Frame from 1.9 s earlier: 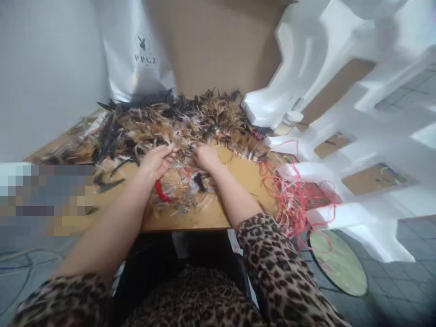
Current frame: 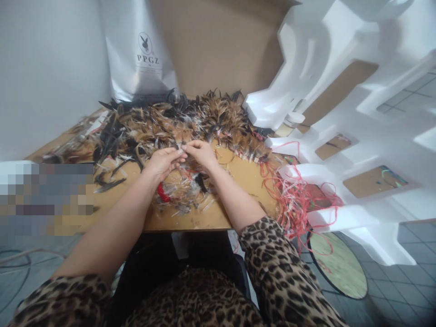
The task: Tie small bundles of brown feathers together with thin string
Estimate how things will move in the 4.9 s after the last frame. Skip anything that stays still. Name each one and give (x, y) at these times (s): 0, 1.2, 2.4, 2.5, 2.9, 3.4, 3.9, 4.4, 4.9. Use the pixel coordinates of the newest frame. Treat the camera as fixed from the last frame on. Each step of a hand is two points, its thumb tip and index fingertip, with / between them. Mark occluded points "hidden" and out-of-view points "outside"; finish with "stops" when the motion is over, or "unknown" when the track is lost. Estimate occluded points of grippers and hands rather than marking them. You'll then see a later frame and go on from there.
right hand: (183, 146)/(184, 148) (198, 149)/(196, 151) (191, 140)/(194, 142) (187, 141)/(190, 145) (181, 145)/(184, 149) (179, 148)/(181, 154) (185, 144)/(183, 148) (182, 149)/(181, 157) (184, 146)/(186, 150)

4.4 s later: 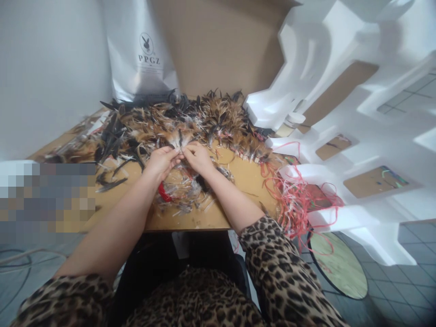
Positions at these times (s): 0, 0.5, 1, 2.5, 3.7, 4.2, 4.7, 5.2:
small bundle of brown feathers: (178, 140) (182, 142) (182, 141) (178, 138) (163, 131) (167, 132) (170, 133) (175, 136)
left hand: (181, 149)/(178, 153) (186, 153)/(184, 154) (187, 154)/(185, 155) (181, 147)/(179, 152) (169, 140)/(169, 142) (173, 143)/(169, 148) (175, 144)/(172, 147) (179, 146)/(177, 148)
right hand: (183, 149)/(182, 157) (185, 146)/(187, 150) (184, 147)/(188, 153) (178, 154)/(180, 157) (190, 146)/(189, 149) (196, 145)/(198, 146) (196, 144)/(196, 144) (185, 145)/(186, 145)

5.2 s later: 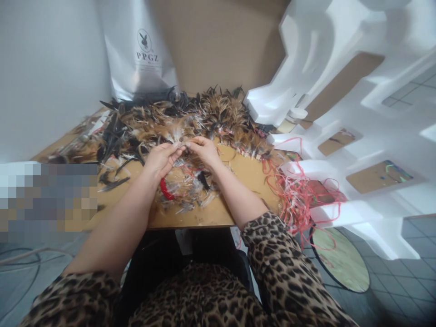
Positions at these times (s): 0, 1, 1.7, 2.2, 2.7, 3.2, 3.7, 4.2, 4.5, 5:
small bundle of brown feathers: (176, 134) (179, 137) (168, 132) (165, 131) (167, 132) (177, 138) (173, 132) (177, 134) stops
left hand: (180, 144)/(178, 146) (183, 148)/(182, 151) (173, 142)/(174, 144) (172, 141)/(171, 144) (173, 142)/(172, 145) (181, 149)/(181, 149) (176, 143)/(176, 144) (179, 145)/(179, 146) (181, 147)/(182, 149) (182, 148)/(181, 152)
right hand: (186, 143)/(187, 143) (186, 143)/(188, 145) (192, 143)/(192, 144) (192, 144)/(187, 141) (194, 145)/(191, 144) (189, 145)/(185, 144) (189, 139)/(187, 137) (185, 138)/(188, 143) (183, 141)/(187, 146) (189, 139)/(188, 141)

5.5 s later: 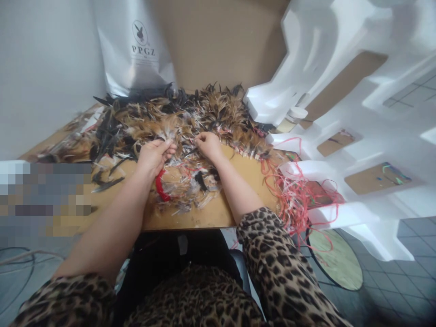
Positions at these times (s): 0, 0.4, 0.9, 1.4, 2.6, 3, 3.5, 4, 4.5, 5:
small bundle of brown feathers: (168, 130) (170, 132) (169, 132) (161, 128) (173, 133) (174, 134) (175, 135) (170, 134) stops
left hand: (171, 142)/(172, 146) (174, 144)/(173, 148) (173, 143)/(170, 148) (167, 140)/(168, 141) (177, 145)/(177, 146) (178, 147)/(178, 148) (179, 147)/(179, 151) (177, 144)/(175, 148) (178, 146)/(176, 149) (179, 147)/(177, 149)
right hand: (197, 141)/(195, 143) (194, 149)/(194, 147) (202, 138)/(202, 139) (194, 145)/(195, 144) (180, 139)/(183, 144) (182, 138)/(185, 144) (187, 140)/(186, 141) (196, 149)/(195, 149) stops

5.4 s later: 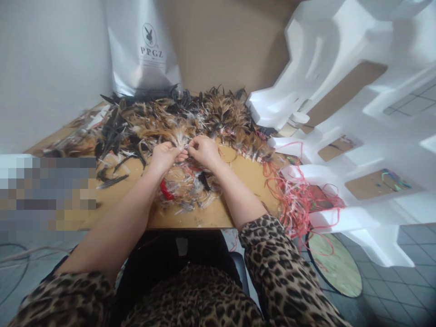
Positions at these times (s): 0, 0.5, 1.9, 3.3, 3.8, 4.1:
small bundle of brown feathers: (178, 136) (179, 137) (171, 132) (183, 140) stops
left hand: (185, 148)/(183, 150) (183, 148)/(182, 150) (179, 142)/(180, 146) (191, 154)/(190, 157) stops
right hand: (191, 147)/(190, 150) (191, 146)/(191, 147) (195, 139)/(197, 141) (188, 148)/(190, 152) stops

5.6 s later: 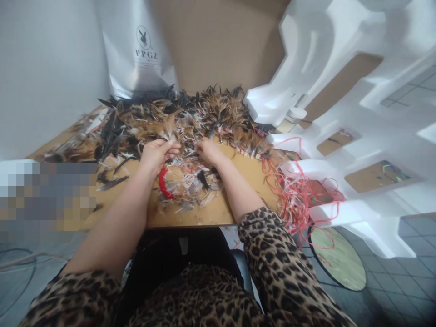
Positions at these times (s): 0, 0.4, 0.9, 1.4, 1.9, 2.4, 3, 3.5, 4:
small bundle of brown feathers: (167, 130) (172, 132) (179, 137) (165, 126) (179, 135) (171, 130) (176, 133) (182, 135) (181, 136)
left hand: (176, 141)/(177, 144) (179, 145)/(178, 147) (183, 150)/(183, 152) (173, 141)/(173, 140) (183, 147)/(184, 149) (176, 140)/(176, 142) (182, 144)/(182, 145) (186, 149)/(184, 152) (186, 150)/(185, 153)
right hand: (199, 150)/(196, 151) (196, 146)/(192, 146) (196, 145)/(192, 145) (189, 143)/(189, 145) (189, 145)/(190, 147) (188, 133)/(191, 142) (186, 138)/(189, 144) (184, 141)/(188, 147) (183, 143)/(185, 147)

